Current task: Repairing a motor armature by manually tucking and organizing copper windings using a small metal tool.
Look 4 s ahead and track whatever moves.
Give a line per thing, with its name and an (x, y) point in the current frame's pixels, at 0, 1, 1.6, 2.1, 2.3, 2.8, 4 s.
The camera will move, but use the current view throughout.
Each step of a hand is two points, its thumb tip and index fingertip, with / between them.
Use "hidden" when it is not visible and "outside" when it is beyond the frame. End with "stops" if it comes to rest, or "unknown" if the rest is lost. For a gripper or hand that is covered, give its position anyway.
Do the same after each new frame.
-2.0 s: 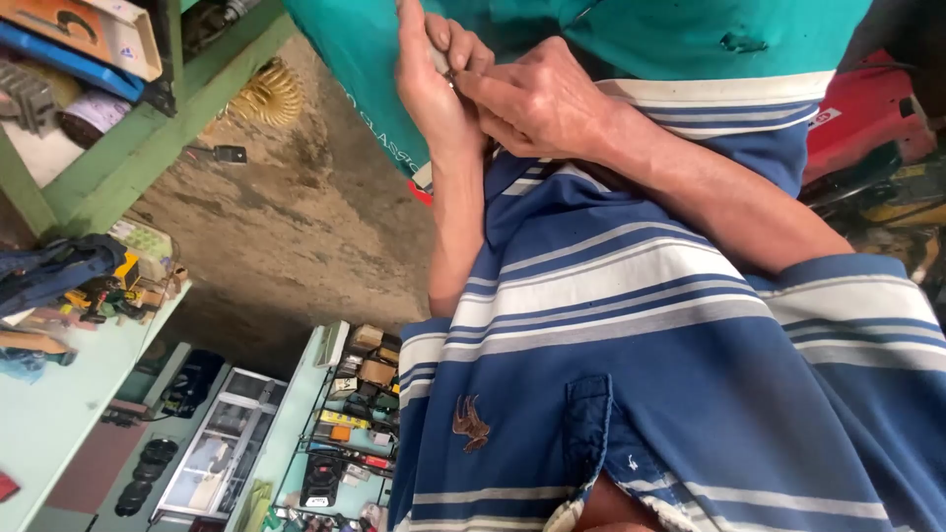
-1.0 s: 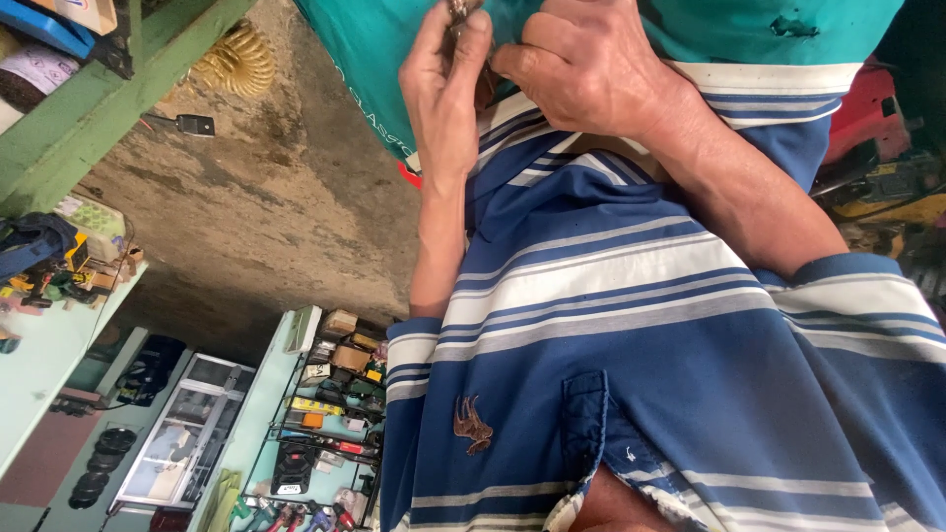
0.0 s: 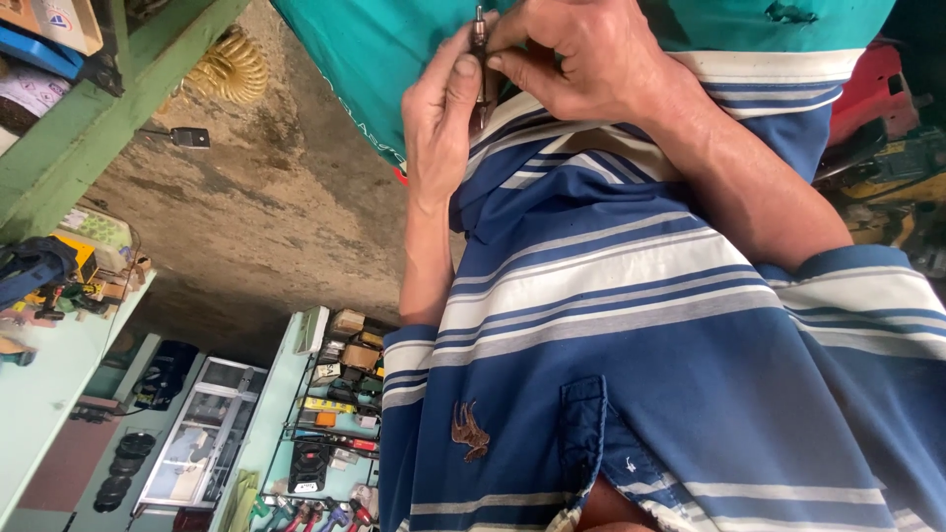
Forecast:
small motor armature: (482, 62) (483, 75) (474, 82) (461, 81) (455, 99) (440, 86) (403, 90)
left hand: (467, 65)/(484, 19) (497, 100)/(487, 31) (502, 104)/(474, 58) (481, 88)/(475, 73) (439, 52)/(465, 104) (432, 17)/(450, 92) (404, 116)/(400, 63)
right hand: (499, 48)/(495, 51) (493, 57)/(502, 58) (495, 56)/(500, 54) (496, 40)/(558, 40) (501, 97)/(571, 94) (504, 119)/(566, 117) (496, 29)/(468, 32)

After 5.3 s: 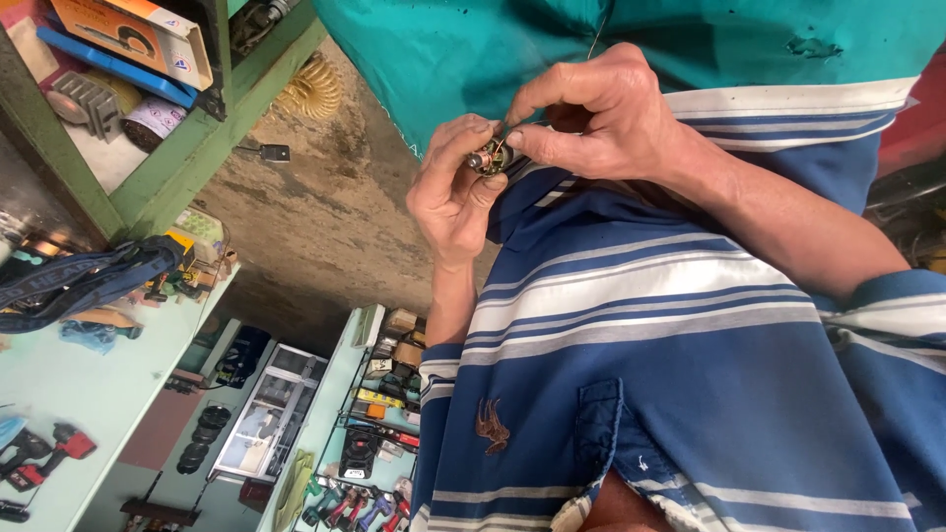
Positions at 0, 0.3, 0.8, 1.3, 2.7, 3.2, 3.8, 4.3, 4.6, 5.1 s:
small motor armature: (491, 157) (494, 156) (463, 121) (474, 104) (510, 95) (512, 91) (517, 97) (512, 97) (513, 98) (513, 107)
left hand: (497, 176)/(485, 130) (500, 174)/(485, 130) (453, 142)/(443, 102) (470, 119)/(448, 95) (497, 91)/(503, 97) (520, 112)/(511, 82) (525, 118)/(513, 73) (526, 114)/(512, 80) (520, 117)/(514, 79) (519, 125)/(508, 87)
right hand: (505, 136)/(511, 120) (507, 134)/(519, 120) (518, 123)/(503, 126) (522, 120)/(503, 109) (518, 68)/(532, 70) (530, 67)/(536, 66) (541, 61)/(543, 66) (526, 75)/(541, 76) (531, 71)/(541, 75) (537, 79)/(539, 75)

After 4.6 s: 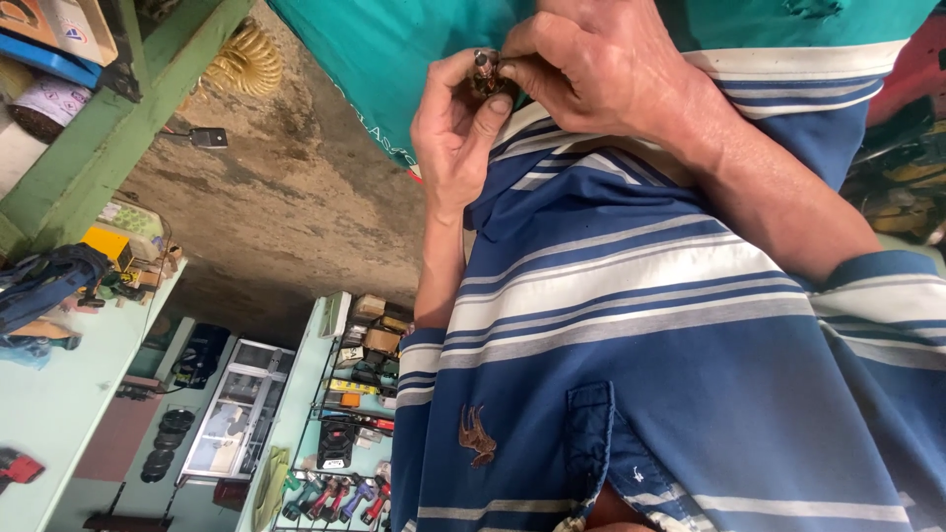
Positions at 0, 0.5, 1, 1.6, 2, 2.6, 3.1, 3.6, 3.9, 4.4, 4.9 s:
small motor armature: (486, 77) (488, 87) (490, 93) (489, 95) (455, 74) (444, 46) (444, 25) (424, 10) (418, 9) (409, 8) (399, 6)
left hand: (497, 99)/(487, 55) (496, 108)/(481, 65) (495, 113)/(482, 73) (494, 113)/(477, 75) (437, 88)/(439, 55) (413, 39)/(445, 53) outside/(426, 37) outside/(415, 19) outside/(424, 13) outside/(429, 27) outside
right hand: (507, 46)/(517, 50) (513, 55)/(516, 50) (513, 63)/(517, 61) (512, 70)/(513, 68) (503, 76)/(484, 75) (499, 74)/(482, 66) (506, 55)/(489, 47) (489, 118)/(513, 119) (487, 111)/(528, 114) (506, 88)/(533, 107) (536, 93)/(563, 96)

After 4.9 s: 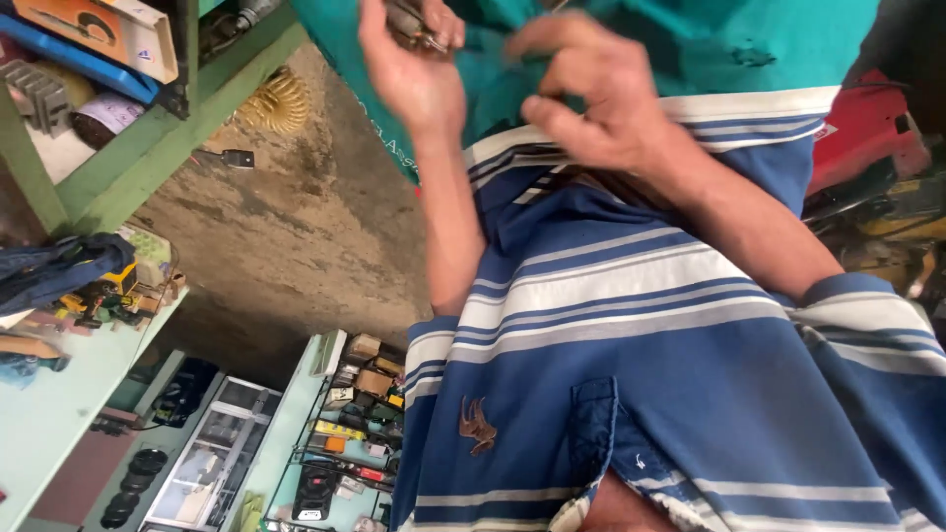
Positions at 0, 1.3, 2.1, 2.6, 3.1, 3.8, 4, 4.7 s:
small motor armature: (414, 28) (433, 92) (459, 91) (459, 97) (466, 95) (464, 100) (464, 103) (472, 116)
thin copper wire: (557, 9) (591, 25) hidden hidden hidden hidden hidden hidden
left hand: (376, 1)/(407, 21) (422, 103)/(410, 48) (450, 99)/(450, 61) (457, 111)/(456, 64) (480, 116)/(468, 70) (477, 121)/(455, 78) (476, 123)/(457, 80) (478, 130)/(462, 91)
right hand: (525, 94)/(549, 100) (470, 114)/(469, 98) (462, 68)/(462, 77) (473, 68)/(465, 67) (482, 69)/(474, 67) (466, 84)/(477, 79) (468, 87)/(476, 78) (482, 94)/(485, 88)

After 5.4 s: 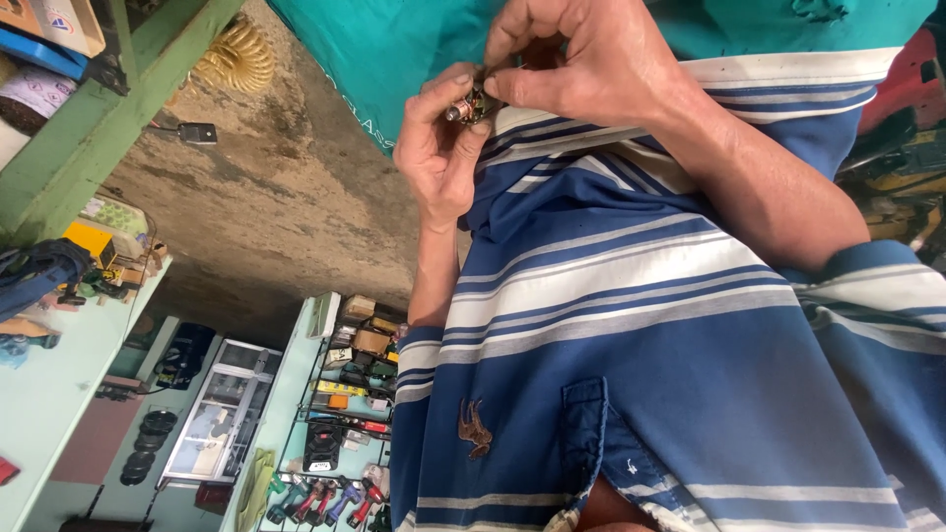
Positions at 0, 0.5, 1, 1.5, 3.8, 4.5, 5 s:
small motor armature: (473, 106) (475, 112) (442, 78) (436, 71) hidden (340, 195) (387, 160)
thin copper wire: hidden hidden hidden hidden (502, 47) (472, 57) (520, 48)
left hand: (479, 121)/(463, 83) (483, 124)/(467, 86) (434, 97)/(420, 56) (428, 91)/(413, 51) unknown
right hand: (483, 81)/(496, 73) (490, 86)/(497, 79) (479, 64)/(464, 60) (482, 75)/(462, 65) (476, 130)/(513, 146) (492, 70)/(492, 35) (433, 125)/(414, 105)

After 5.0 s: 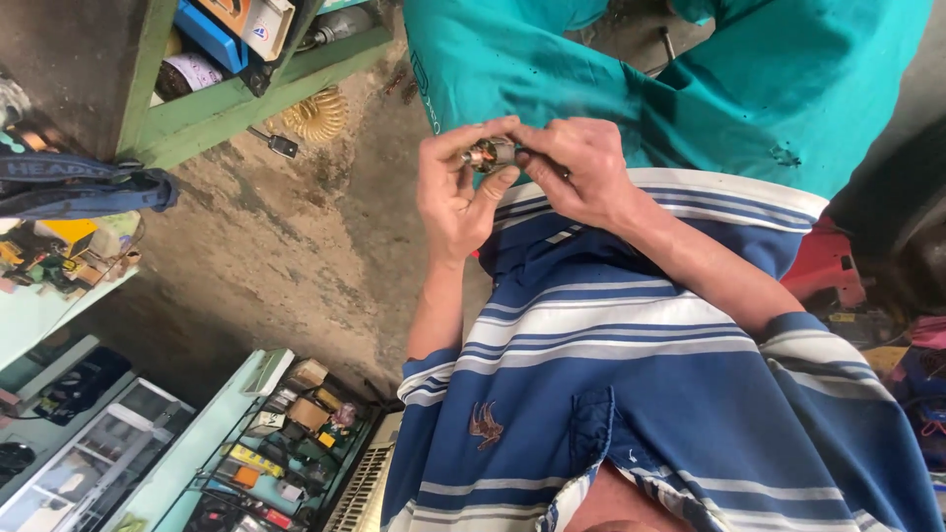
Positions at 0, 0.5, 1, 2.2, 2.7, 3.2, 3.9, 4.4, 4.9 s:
small motor armature: (495, 154) (476, 131) (515, 160) (522, 160) (523, 165) (529, 167) (507, 170) stops
thin copper wire: (597, 116) (645, 113) hidden hidden hidden hidden hidden (592, 137) (602, 126)
left hand: (508, 171)/(479, 133) (487, 141)/(470, 107) (508, 143)/(512, 150) (527, 175)/(524, 139) (532, 181)/(526, 142) (535, 187)/(528, 144) (501, 124)/(512, 173) (509, 119)/(508, 179) (503, 114)/(511, 169)
right hand: (520, 152)/(513, 134) (532, 157)/(520, 149) (535, 133)/(531, 137) (539, 154)/(530, 148) (540, 148)/(545, 146) (540, 151)/(558, 148) (544, 178)/(571, 186) (561, 199)/(599, 199) (562, 180)/(607, 185)

